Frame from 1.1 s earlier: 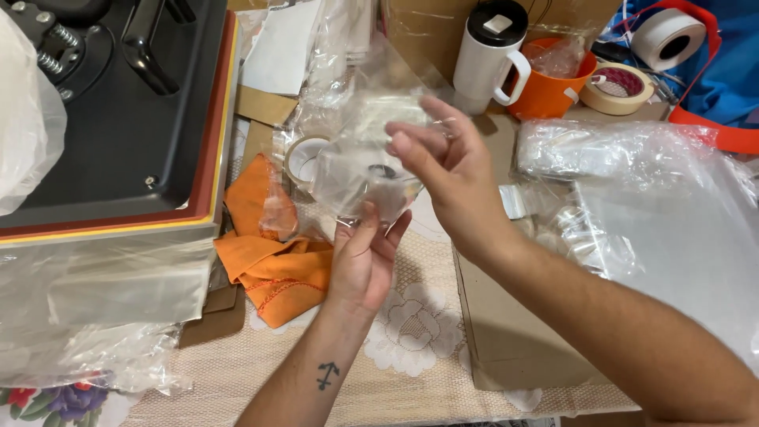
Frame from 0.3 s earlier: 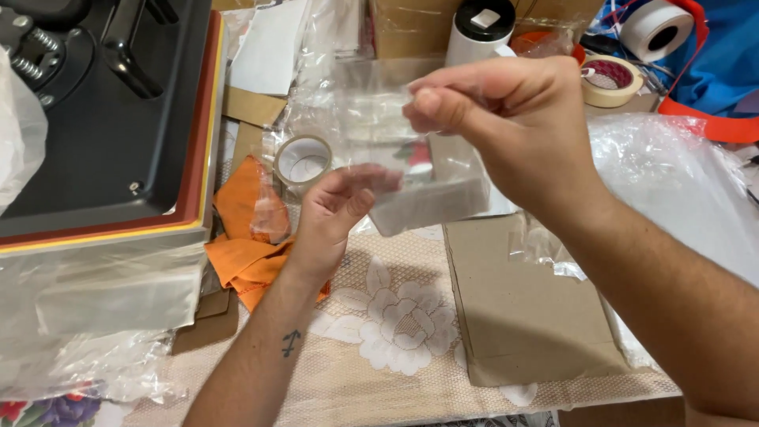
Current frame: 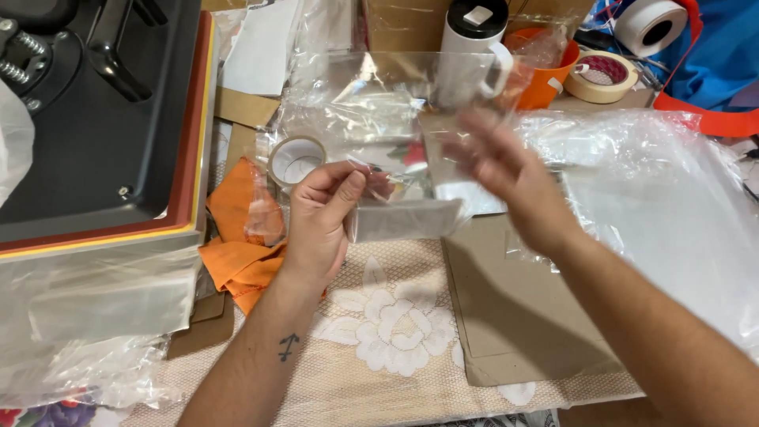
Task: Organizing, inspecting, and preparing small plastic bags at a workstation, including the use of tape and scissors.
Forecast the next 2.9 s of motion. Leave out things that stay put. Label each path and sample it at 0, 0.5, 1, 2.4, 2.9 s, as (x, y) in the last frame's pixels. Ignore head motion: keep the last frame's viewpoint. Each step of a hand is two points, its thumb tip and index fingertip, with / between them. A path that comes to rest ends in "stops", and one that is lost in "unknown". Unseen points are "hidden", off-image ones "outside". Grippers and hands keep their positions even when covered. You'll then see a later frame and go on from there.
clear plastic bag containing a stack of small bags: (403, 196) (399, 267) (393, 289) (384, 289) (384, 289)
roll of clear packing tape: (298, 164) (298, 164) (298, 164) (284, 131) (334, 169)
black-handled scissors: (380, 176) (380, 176) (380, 176) (365, 100) (382, 148)
left hand: (360, 180)/(364, 170) (335, 228)/(343, 231) (343, 243)/(331, 233) (293, 160)/(289, 148) (325, 213)/(326, 204)
right hand: (477, 166)/(458, 115) (442, 253)/(429, 250) (443, 311)/(446, 323) (372, 122)/(374, 119) (352, 175)/(371, 175)

